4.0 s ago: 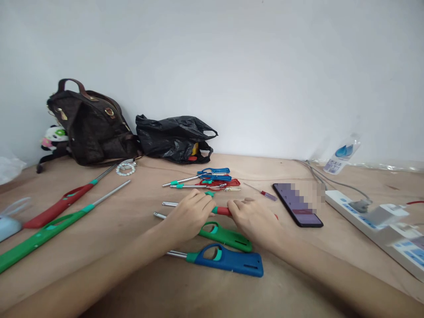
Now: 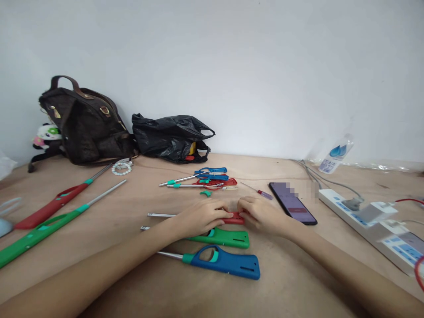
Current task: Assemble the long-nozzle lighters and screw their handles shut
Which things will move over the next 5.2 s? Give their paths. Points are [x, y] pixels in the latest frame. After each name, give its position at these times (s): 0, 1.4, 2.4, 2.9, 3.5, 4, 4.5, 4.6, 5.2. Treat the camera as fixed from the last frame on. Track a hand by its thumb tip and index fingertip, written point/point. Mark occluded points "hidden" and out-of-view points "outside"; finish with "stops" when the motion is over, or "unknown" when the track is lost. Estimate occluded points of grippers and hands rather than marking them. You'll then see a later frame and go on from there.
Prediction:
small purple-handled screwdriver: [260, 192] [254, 193] [250, 196] [239, 195] [246, 196] [242, 196] [244, 195] stops
left hand: [225, 221]/[232, 219] [225, 222]/[222, 222] stops
right hand: [242, 213]/[243, 218] [256, 183]/[256, 186] [247, 192]/[248, 195] [230, 196]/[237, 191] [244, 194]/[244, 193] [241, 193]/[242, 191] [240, 192]/[246, 190] [237, 193]/[249, 192] [245, 194]/[243, 188]

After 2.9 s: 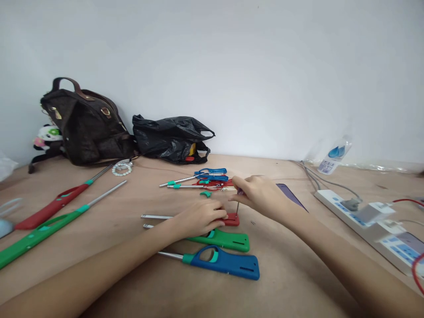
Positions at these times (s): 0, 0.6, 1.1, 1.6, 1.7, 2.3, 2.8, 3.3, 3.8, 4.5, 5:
right hand: [230, 196]/[236, 192] [244, 194]/[243, 193] [240, 193]/[242, 192] [240, 192]/[245, 190] [237, 193]/[249, 192] [244, 194]/[242, 189] [239, 197]/[247, 195] [239, 196]/[244, 195] [241, 195]/[244, 196] [239, 195]/[251, 197] [242, 199]/[243, 198]

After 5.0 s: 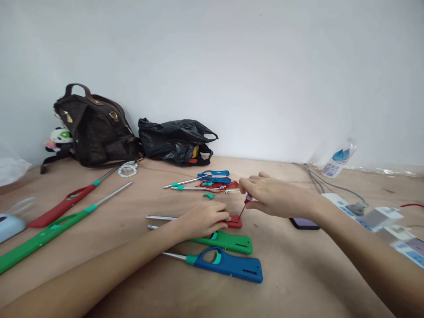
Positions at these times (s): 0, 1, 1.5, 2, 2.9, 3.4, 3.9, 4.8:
red long-nozzle lighter: [225, 222] [225, 222] [227, 223] [227, 223] [225, 221] [221, 224] [216, 222] [216, 222]
small purple-handled screwdriver: [246, 201] [246, 202] [243, 205] [242, 203] [257, 182] hidden hidden [258, 192]
red lighter handle half-shell: [223, 185] [223, 185] [223, 185] [223, 185] [223, 185] [223, 184] [222, 183] [222, 205]
left hand: [228, 224]/[226, 224] [228, 225]/[226, 225] [228, 226]/[227, 229] [230, 224]/[235, 229] [228, 225]/[235, 226] [227, 215]/[232, 219] [200, 189]/[202, 190] [200, 190]/[203, 192]
right hand: [245, 201]/[246, 200] [243, 202]/[245, 201] [243, 201]/[250, 203] [241, 204]/[243, 202] [259, 180]/[258, 180] [245, 187]/[241, 187] [240, 181]/[237, 180] [242, 204]/[240, 205]

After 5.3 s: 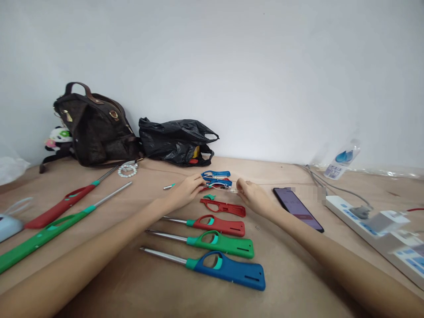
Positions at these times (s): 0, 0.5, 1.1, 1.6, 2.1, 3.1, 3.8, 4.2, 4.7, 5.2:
metal lighter nozzle with wired igniter: [206, 184] [205, 194] [203, 199] [202, 205] [203, 206] [203, 205] [202, 207] [203, 206] stops
left hand: [203, 185]/[208, 188] [200, 192]/[204, 195] [203, 196]/[206, 201] [201, 204]/[208, 208] [201, 204]/[207, 209] [201, 203]/[204, 207] [202, 209]/[202, 210] [204, 205]/[207, 208] [204, 198]/[209, 203] [206, 204]/[205, 205]
right hand: [240, 192]/[238, 191] [244, 200]/[238, 203] [234, 205]/[232, 208] [235, 210]/[231, 211] [234, 209]/[229, 212] [235, 211]/[228, 214] [232, 211]/[231, 216] [231, 214]/[231, 217] [231, 211]/[232, 218] [232, 211]/[232, 218]

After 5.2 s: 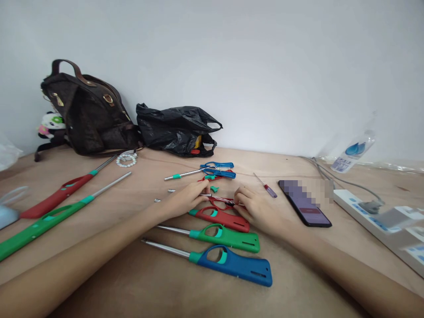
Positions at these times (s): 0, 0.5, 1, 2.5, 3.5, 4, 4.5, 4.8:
metal lighter nozzle with wired igniter: [207, 195] [207, 195] [208, 196] [210, 202] [212, 200] stops
left hand: [208, 195]/[208, 197] [206, 192]/[209, 198] [205, 193]/[211, 196] [206, 201]/[207, 209] [216, 199]/[218, 203] stops

